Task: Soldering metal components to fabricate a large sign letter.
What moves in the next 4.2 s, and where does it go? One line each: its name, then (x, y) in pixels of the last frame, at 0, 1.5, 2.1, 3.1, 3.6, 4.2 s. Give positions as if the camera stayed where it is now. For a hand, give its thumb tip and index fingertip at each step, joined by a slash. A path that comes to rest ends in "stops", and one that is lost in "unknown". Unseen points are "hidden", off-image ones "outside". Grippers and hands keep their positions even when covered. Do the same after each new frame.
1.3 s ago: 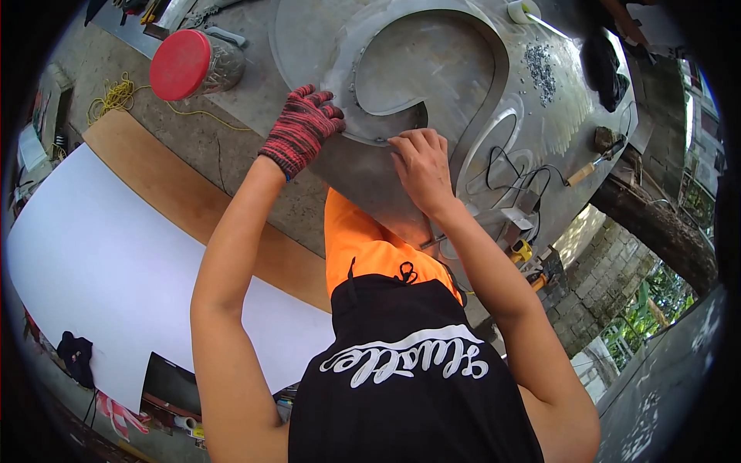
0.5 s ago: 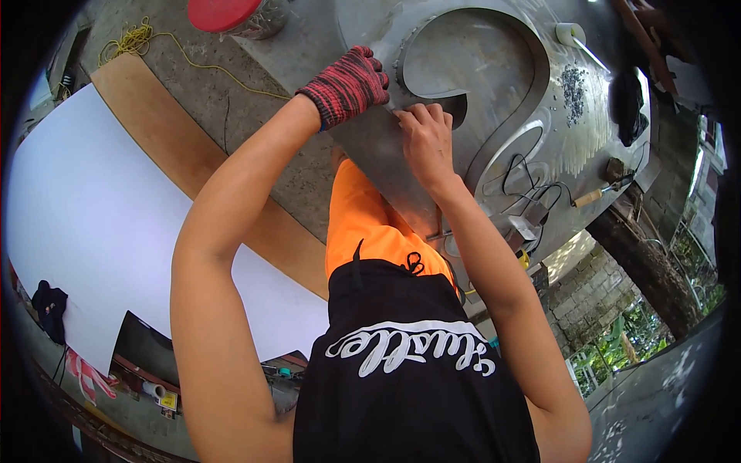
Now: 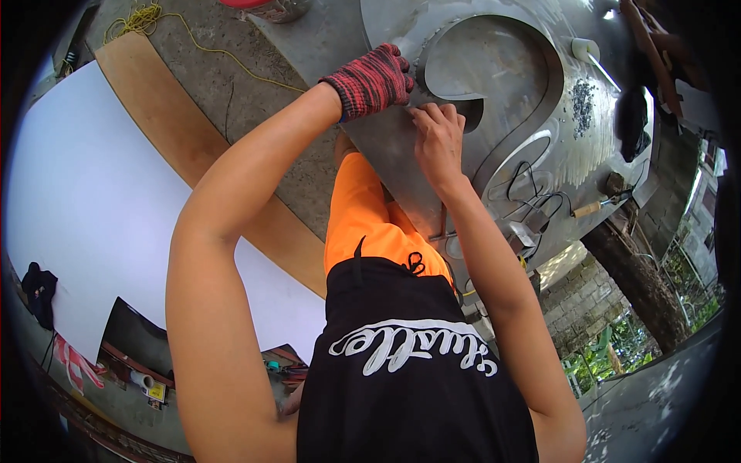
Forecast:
left hand: (390, 96)/(397, 97) (384, 79)/(387, 83) (380, 74)/(390, 73) (386, 52)/(374, 13) (386, 53)/(374, 16) (392, 54)/(378, 13)
right hand: (420, 123)/(412, 110) (413, 116)/(405, 104) (424, 128)/(421, 103) (461, 178)/(458, 161) (459, 151)/(457, 134) (433, 130)/(430, 121)

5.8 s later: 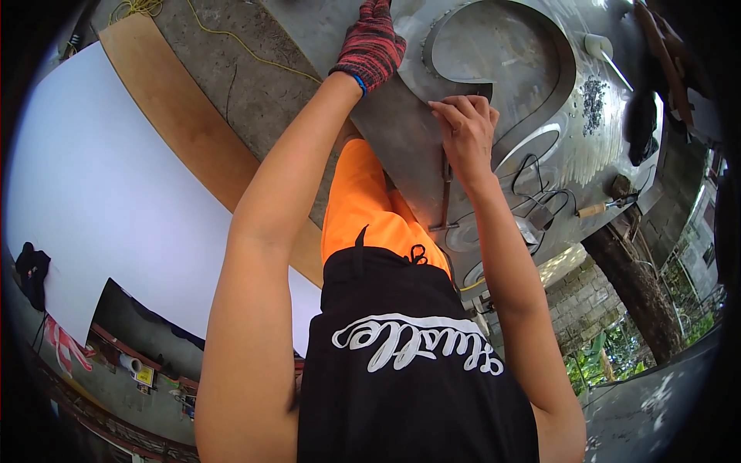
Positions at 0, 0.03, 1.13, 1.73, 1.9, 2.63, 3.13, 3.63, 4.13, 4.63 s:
right hand: (439, 114)/(435, 104) (439, 114)/(435, 104) (439, 113)/(435, 103) (438, 112)/(434, 102) (438, 112)/(434, 102) (439, 113)/(434, 103) (421, 102)/(418, 90) stops

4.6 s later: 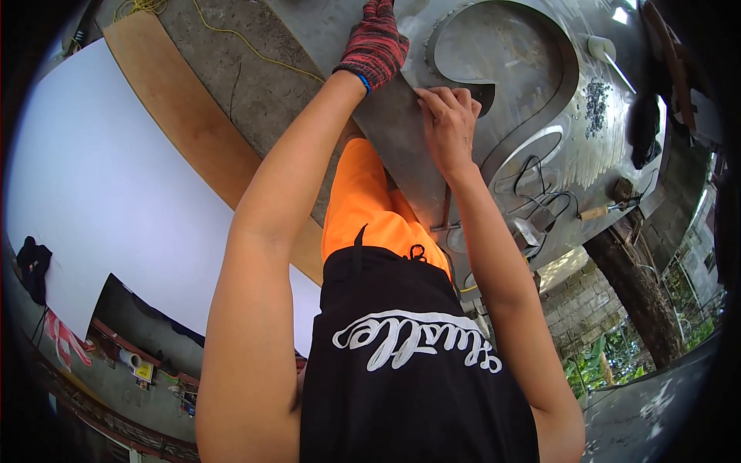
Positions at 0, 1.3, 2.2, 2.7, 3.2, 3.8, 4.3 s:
large curved metal sign letter: (423, 34) (419, 38) (421, 38) (413, 21) outside outside outside
left hand: (398, 35)/outside (397, 31)/outside (401, 34)/outside (392, 36)/outside (364, 38)/outside (338, 40)/(334, 2) (335, 40)/(330, 3)
right hand: (421, 103)/(418, 88) (415, 102)/(421, 82) (406, 85)/(408, 80) (426, 116)/(434, 98) (551, 180)/(555, 174) (582, 138)/(581, 134) (586, 134)/(587, 131)

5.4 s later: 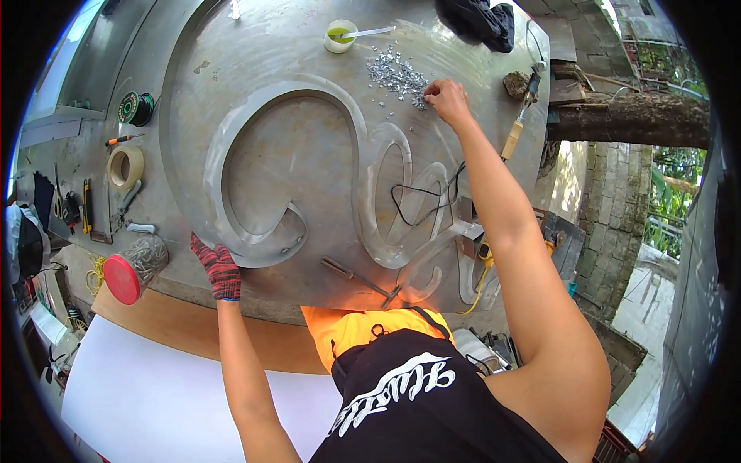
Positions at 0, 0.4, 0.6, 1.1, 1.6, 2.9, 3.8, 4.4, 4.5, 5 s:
large curved metal sign letter: (222, 139) (219, 145) (219, 145) (217, 148) (222, 202) (227, 200) (223, 168) (224, 182) (224, 185) (223, 195)
thin metal flux applicator strip: (368, 32) (368, 32) (368, 32) (368, 32) (368, 32) (368, 32) (361, 25) (368, 19) (340, 38) (253, 251)
small solder piece: hidden hidden hidden (425, 96) (363, 141) (330, 148) hidden hidden hidden hidden
left hand: (216, 247)/(191, 231) (217, 247)/(192, 230) (219, 247)/(193, 229) (218, 247)/(193, 228) (224, 240)/(195, 224) (227, 231)/(198, 214) (228, 242)/(200, 221) (228, 237)/(199, 219) stops
right hand: (428, 97)/(427, 93) (428, 96)/(431, 94) (429, 97)/(432, 95) (425, 97)/(429, 94) (364, 143)/(367, 138) (328, 144)/(332, 140) (371, 18)/(372, 18) (389, 13)/(385, 12) (374, 24)/(366, 22) (258, 234)/(257, 232)

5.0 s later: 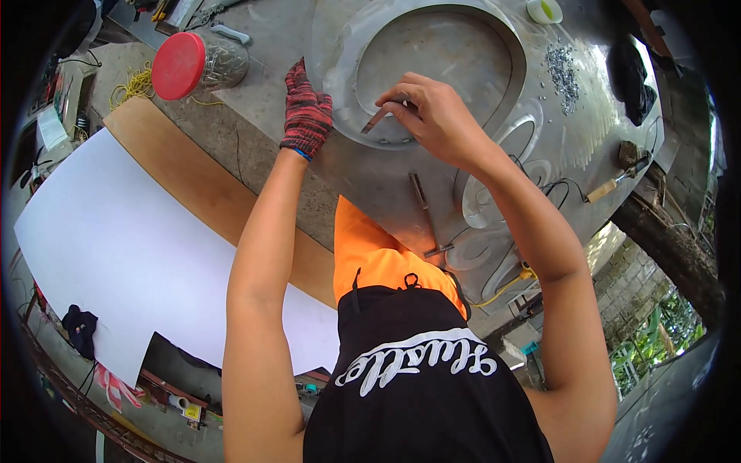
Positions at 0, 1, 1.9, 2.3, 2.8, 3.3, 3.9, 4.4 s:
large curved metal sign letter: (346, 53) (347, 57) (346, 56) (348, 50) (364, 21) (373, 7) (347, 40) (335, 72)
thin metal flux applicator strip: (379, 117) (374, 125) (374, 124) (385, 114) (585, 26) (575, 25) stops
wooden-handled soldering iron: (617, 179) (617, 179) (617, 179) (617, 179) (617, 179) (617, 179) (616, 184) (651, 154)
left hand: (323, 93)/(300, 58) (323, 92)/(300, 57) (322, 93)/(300, 58) (322, 93)/(302, 57) (310, 100)/(296, 64) (293, 100)/(277, 70) (316, 95)/(298, 61) (321, 92)/(300, 57)
right hand: (394, 104)/(388, 103) (383, 109)/(381, 106) (381, 111)/(379, 108) (395, 104)/(392, 99) (601, 32)/(599, 32) (629, 132)/(631, 141) (601, 186)/(600, 191) (634, 175)/(641, 169)

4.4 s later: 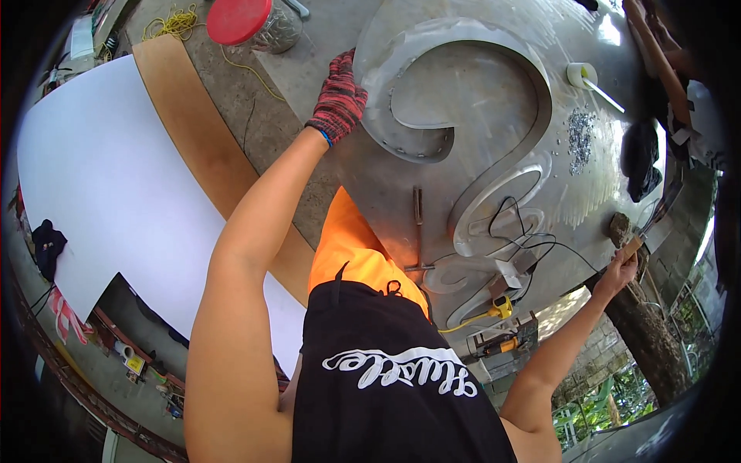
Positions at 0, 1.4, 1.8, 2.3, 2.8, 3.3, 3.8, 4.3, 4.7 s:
large curved metal sign letter: (380, 74) (389, 73) (389, 68) stops
wooden-handled soldering iron: (643, 234) (471, 158) (469, 155) (468, 155) (466, 146) stops
right hand: (621, 249)/(629, 245) (516, 191)/(508, 161) (515, 186)/(507, 156) (513, 183)/(504, 155) (516, 170)/(505, 144) (517, 167)/(504, 142) (519, 170)/(505, 145) stops

